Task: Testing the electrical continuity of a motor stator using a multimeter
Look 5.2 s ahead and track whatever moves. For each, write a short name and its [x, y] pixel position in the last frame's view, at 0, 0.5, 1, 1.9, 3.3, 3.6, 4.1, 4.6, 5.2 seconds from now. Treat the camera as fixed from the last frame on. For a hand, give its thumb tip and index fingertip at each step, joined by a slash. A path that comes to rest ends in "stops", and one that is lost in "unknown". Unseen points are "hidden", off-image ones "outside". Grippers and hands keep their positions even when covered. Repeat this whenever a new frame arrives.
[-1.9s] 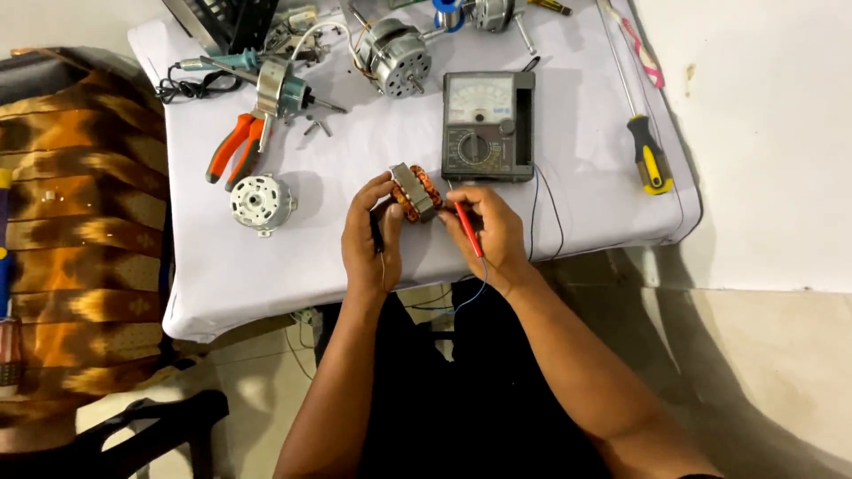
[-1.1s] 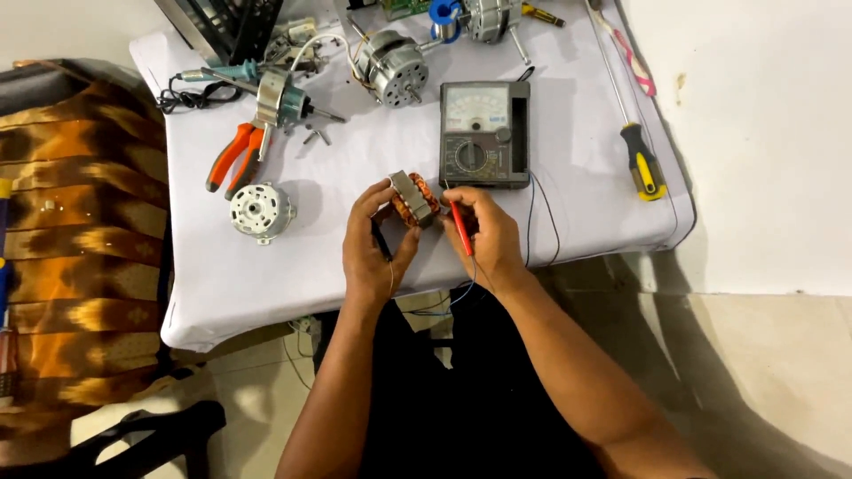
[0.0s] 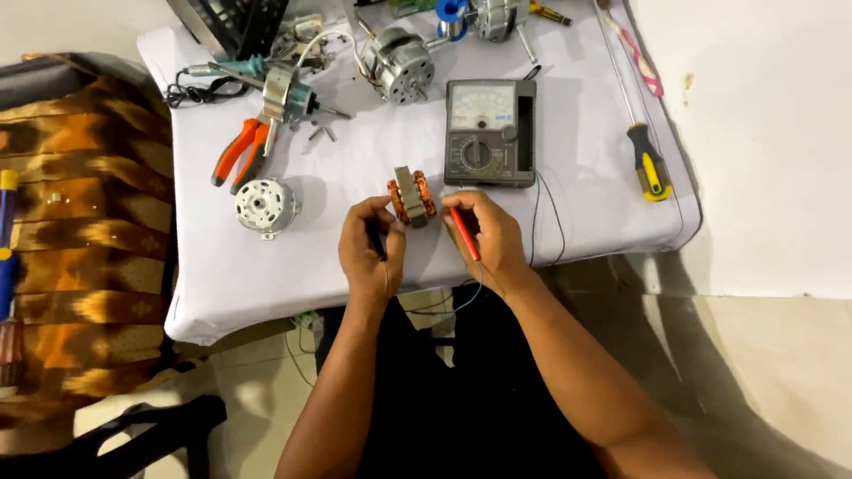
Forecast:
copper-wound motor stator: [411, 196] [411, 193] [411, 194] [446, 198] [404, 200] stops
red multimeter probe: [465, 233] [459, 234] [461, 232] [491, 235] [464, 226] [465, 230] [463, 230] [468, 224] [469, 226]
black multimeter probe: [377, 241] [378, 237] [379, 236] [417, 229] [378, 235] stops
left hand: [393, 222]/[385, 202] [395, 214]/[384, 194] [395, 217]/[385, 196] [429, 229]/[426, 193] [389, 233]/[382, 196] [389, 234]/[386, 197] stops
right hand: [448, 218]/[445, 203] [441, 216]/[442, 200] [447, 214]/[444, 201] [476, 221]/[478, 204] [437, 216]/[444, 201] [438, 222]/[444, 207] [439, 228]/[442, 206] [448, 222]/[446, 203] [445, 222]/[447, 202]

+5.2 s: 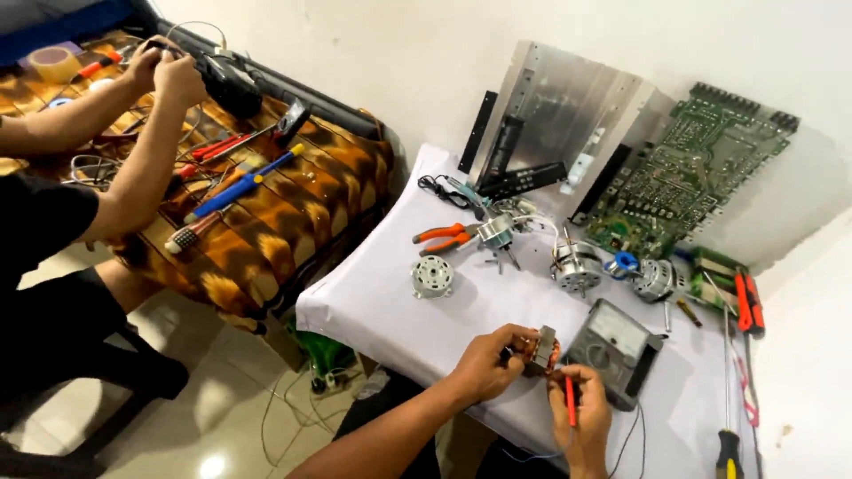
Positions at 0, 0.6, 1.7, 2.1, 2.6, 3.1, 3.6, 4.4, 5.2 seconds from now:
red multimeter probe: [570, 400] [567, 397] [568, 398] [570, 399] [570, 401] [574, 403] [572, 401] [565, 388] [555, 378]
left hand: [511, 361]/[535, 335] [514, 359]/[534, 334] [524, 366]/[538, 334] [523, 372]/[540, 334] [523, 371]/[537, 334] [521, 371]/[537, 334] [522, 371]/[539, 333] [539, 363]/[538, 318] [532, 349]/[535, 329]
right hand: [553, 384]/[563, 371] [551, 380]/[561, 368] [554, 385]/[565, 367] [551, 379]/[564, 368] [550, 377]/[563, 367] [550, 379]/[566, 373] [552, 374]/[565, 370] [549, 367]/[563, 359] [532, 384]/[568, 354]

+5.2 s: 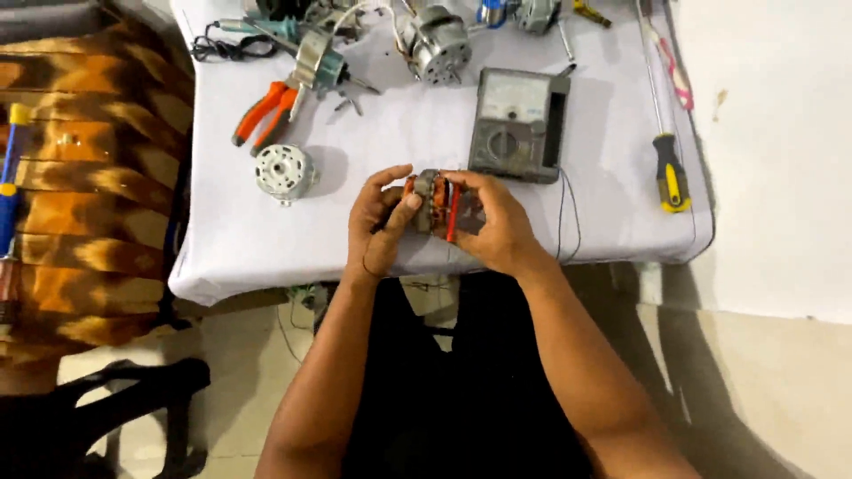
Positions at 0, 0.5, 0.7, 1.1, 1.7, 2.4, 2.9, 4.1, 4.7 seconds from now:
red multimeter probe: [453, 213] [462, 208] [466, 211] [477, 222] [478, 228] stops
left hand: [412, 198]/[407, 171] [439, 205]/[410, 168] [433, 206]/[398, 168] [427, 209]/[398, 168] [420, 203]/[402, 164] [422, 210]/[400, 164] [425, 212]/[405, 166] [423, 207]/[405, 166] [421, 203]/[420, 194]
right hand: [433, 234]/[453, 178] [436, 221]/[459, 177] [442, 218]/[462, 182] [449, 219]/[464, 198] [448, 222]/[457, 206] stops

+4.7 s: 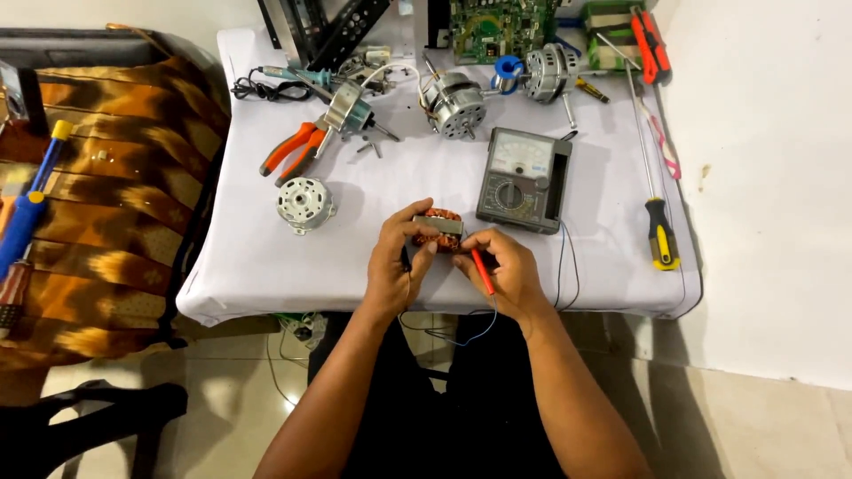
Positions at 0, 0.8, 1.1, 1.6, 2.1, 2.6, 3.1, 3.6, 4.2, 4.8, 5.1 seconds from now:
copper-wound motor stator: [438, 229] [438, 230] [437, 229] [437, 231] [430, 236] [431, 243] [429, 245] [438, 245] [436, 241] [281, 217] [357, 232]
red multimeter probe: [482, 271] [482, 270] [483, 271] [483, 271] [543, 268] [536, 259] [535, 266] [529, 258] [526, 264] [377, 236] [443, 261]
black multimeter probe: [405, 257] [405, 260] [405, 260] [405, 262] [401, 266] [402, 269] [401, 269] [407, 271] [406, 268] [242, 246] [318, 244]
left hand: [433, 242]/[433, 233] [432, 244]/[435, 244] [431, 244]/[434, 244] [431, 245]/[433, 244] [425, 251]/[433, 249] [422, 248]/[425, 253] [426, 246]/[431, 253] [424, 251]/[434, 249] [429, 249]/[434, 243] [280, 232]/[280, 222] [332, 231]/[328, 200]
right hand: [455, 261]/[465, 248] [453, 261]/[464, 248] [452, 260]/[465, 246] [454, 261]/[465, 251] [522, 232]/[515, 220] [512, 226]/[506, 219] [508, 229]/[498, 224] [503, 224]/[500, 224] [494, 234]/[492, 227] [337, 215]/[332, 209] [414, 240]/[409, 229]

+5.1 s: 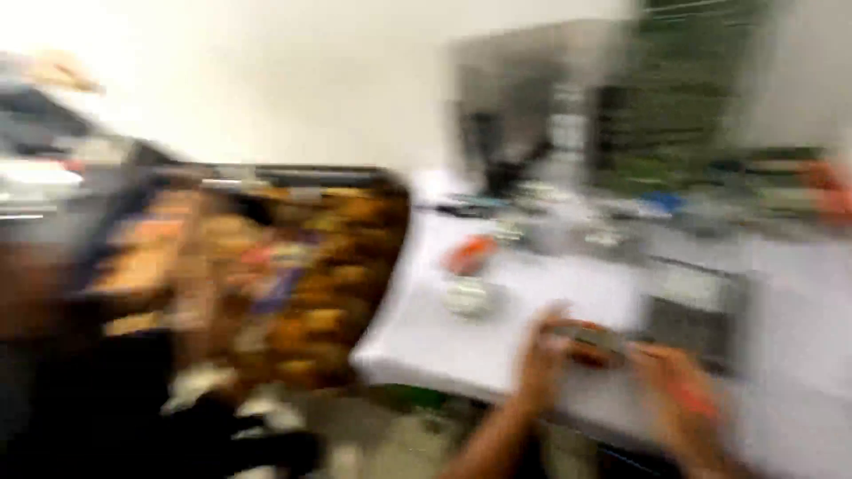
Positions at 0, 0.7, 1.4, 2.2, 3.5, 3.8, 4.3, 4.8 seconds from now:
copper-wound motor stator: [586, 343] [714, 362] stops
red multimeter probe: [688, 397] outside [834, 406] [850, 408] [826, 408] [809, 412] [793, 408] [789, 406]
black multimeter probe: [550, 347] [687, 372] [649, 351] [651, 349] [623, 351] [633, 361] stops
left hand: [563, 339]/[562, 311] [662, 358]/[690, 348] [668, 344]/[672, 331] [670, 347]/[675, 334] [645, 343]/[647, 339] [658, 353]/[655, 346] [660, 355]/[659, 348] [659, 353]/[662, 348]
right hand: [650, 365]/[644, 351] [844, 432]/[829, 417] [778, 381]/[778, 370] [797, 379]/[771, 360] [785, 392]/[788, 381] [771, 397]/[769, 386] [756, 396]/[753, 386] [751, 394]/[745, 384]

